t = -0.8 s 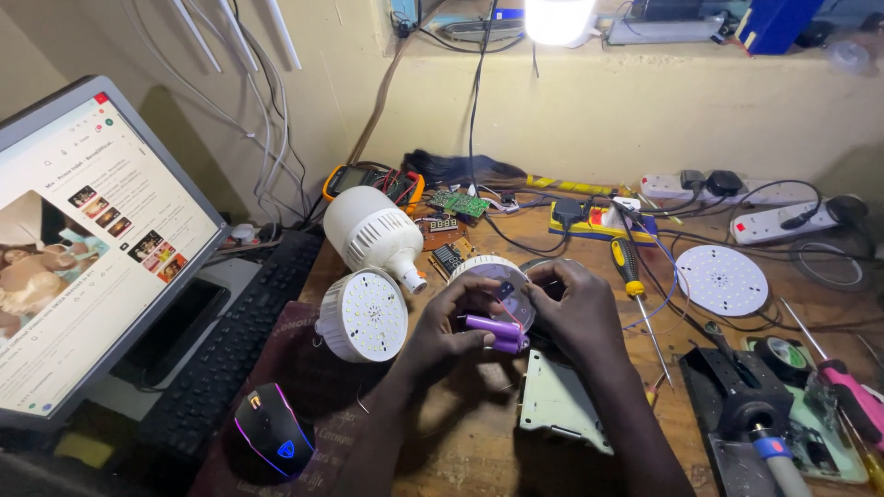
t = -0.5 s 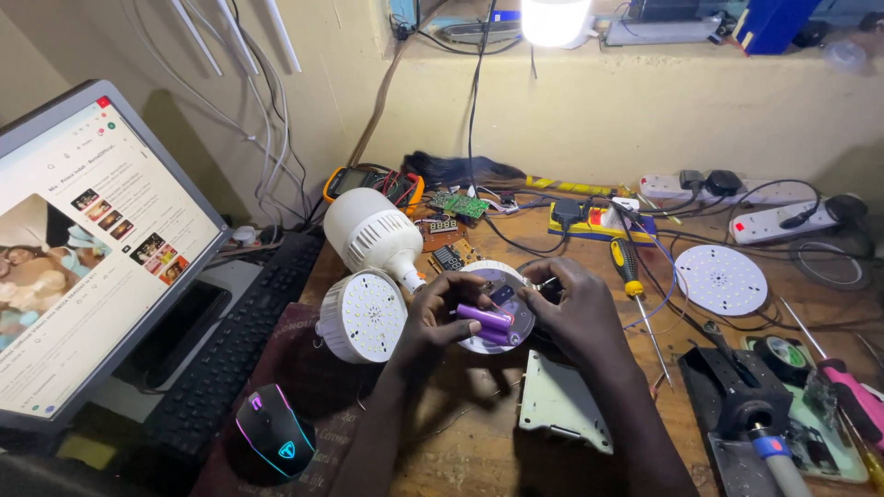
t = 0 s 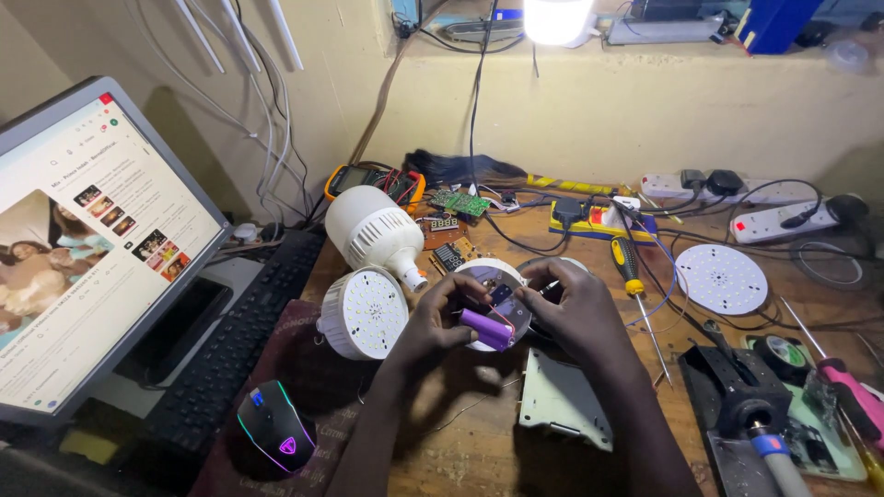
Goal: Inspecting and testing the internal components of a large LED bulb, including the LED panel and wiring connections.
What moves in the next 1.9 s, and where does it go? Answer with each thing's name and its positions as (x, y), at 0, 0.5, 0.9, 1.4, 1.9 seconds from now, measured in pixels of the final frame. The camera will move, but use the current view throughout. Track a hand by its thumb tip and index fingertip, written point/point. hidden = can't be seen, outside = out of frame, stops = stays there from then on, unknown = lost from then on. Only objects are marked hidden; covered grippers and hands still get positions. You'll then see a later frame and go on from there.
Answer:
purple battery pack: (488, 330) (480, 298) (485, 296) (490, 294) (491, 307)
left hand: (480, 333)/(485, 288) (470, 294)/(458, 273) (478, 287)/(466, 268) (507, 311)/(490, 270) (478, 287)/(500, 271)
right hand: (519, 293)/(523, 275) (509, 302)/(501, 288) (506, 295)/(502, 288) (513, 288)/(512, 290) (515, 288)/(512, 289)

